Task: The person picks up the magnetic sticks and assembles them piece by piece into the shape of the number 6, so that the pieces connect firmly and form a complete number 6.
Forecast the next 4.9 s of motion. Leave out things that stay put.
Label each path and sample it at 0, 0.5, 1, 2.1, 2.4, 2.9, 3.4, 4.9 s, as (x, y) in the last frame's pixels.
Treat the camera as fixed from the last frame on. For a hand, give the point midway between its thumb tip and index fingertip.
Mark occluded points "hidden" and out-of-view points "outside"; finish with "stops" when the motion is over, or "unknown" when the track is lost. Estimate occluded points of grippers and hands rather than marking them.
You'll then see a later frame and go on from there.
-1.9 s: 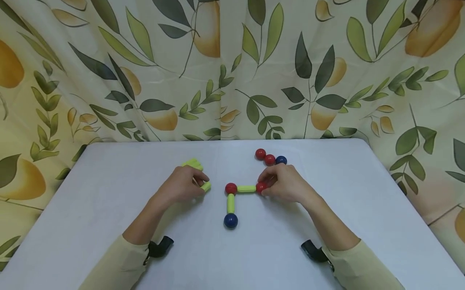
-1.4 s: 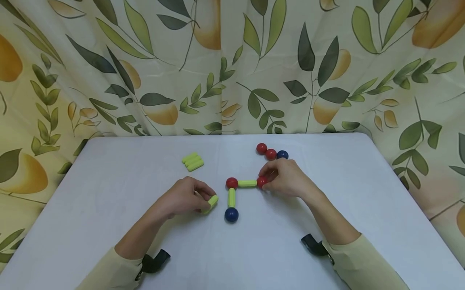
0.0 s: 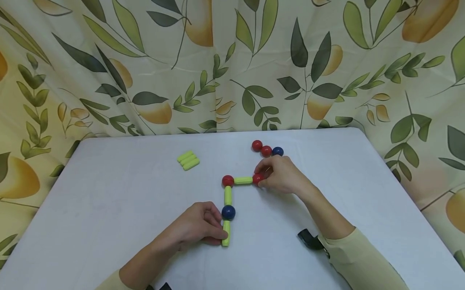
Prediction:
blue magnetic ball: (278, 152) (278, 152) (278, 152) (278, 152) (278, 152) (278, 152) (278, 152) (281, 161)
left hand: (233, 228) (236, 226) (234, 226) (225, 208) (228, 192) (236, 181) stops
right hand: (264, 179) (264, 180) (264, 179) (263, 179) (264, 179) (264, 179) (264, 180) (289, 161)

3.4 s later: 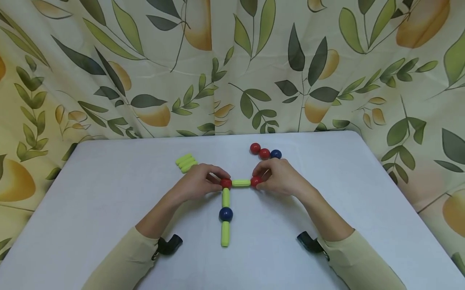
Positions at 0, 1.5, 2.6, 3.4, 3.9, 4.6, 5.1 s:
blue magnetic ball: (276, 155) (279, 164) (281, 171) (265, 201) (250, 226) (235, 245) (228, 248)
right hand: (263, 183) (287, 164) (288, 169) (271, 201) (257, 227) (244, 245) (236, 248)

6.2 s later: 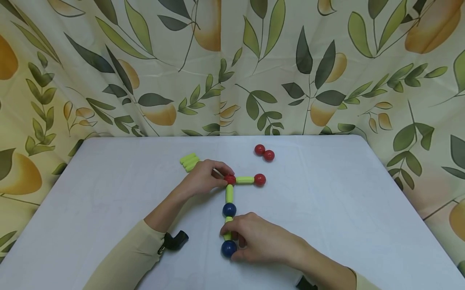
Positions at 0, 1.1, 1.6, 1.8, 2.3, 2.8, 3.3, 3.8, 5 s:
right hand: (234, 248) (235, 245) (235, 245) (235, 245) (235, 247) (234, 247) (239, 233) (268, 183) (266, 179)

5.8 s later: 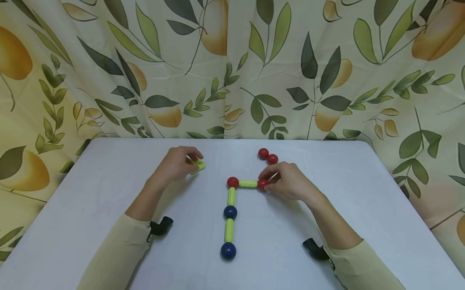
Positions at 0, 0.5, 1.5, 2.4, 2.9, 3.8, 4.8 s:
lime green magnetic stick: (198, 168) (199, 168) (203, 177) (230, 192) (249, 204) (248, 212) (248, 213)
left hand: (208, 163) (209, 168) (214, 177) (242, 192) (260, 205) (260, 212) (261, 214)

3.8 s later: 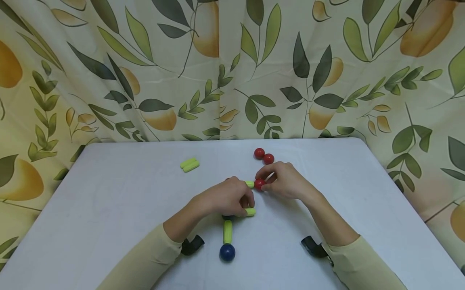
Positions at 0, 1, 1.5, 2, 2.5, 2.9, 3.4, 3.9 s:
left hand: (258, 212) (259, 213) (259, 214) (258, 209) (254, 201) (233, 182) (202, 166) (201, 167)

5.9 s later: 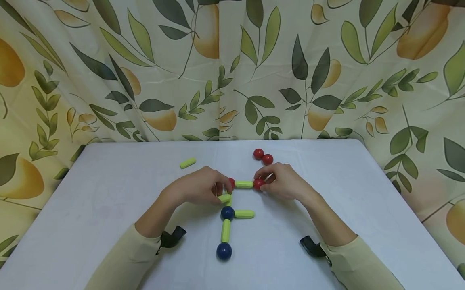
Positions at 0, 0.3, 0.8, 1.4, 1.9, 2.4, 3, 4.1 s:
lime green magnetic stick: (222, 199) (232, 212) (245, 232) (246, 249) stops
left hand: (234, 199) (244, 213) (258, 232) (258, 248) (256, 252) (257, 252) (261, 245) (239, 180)

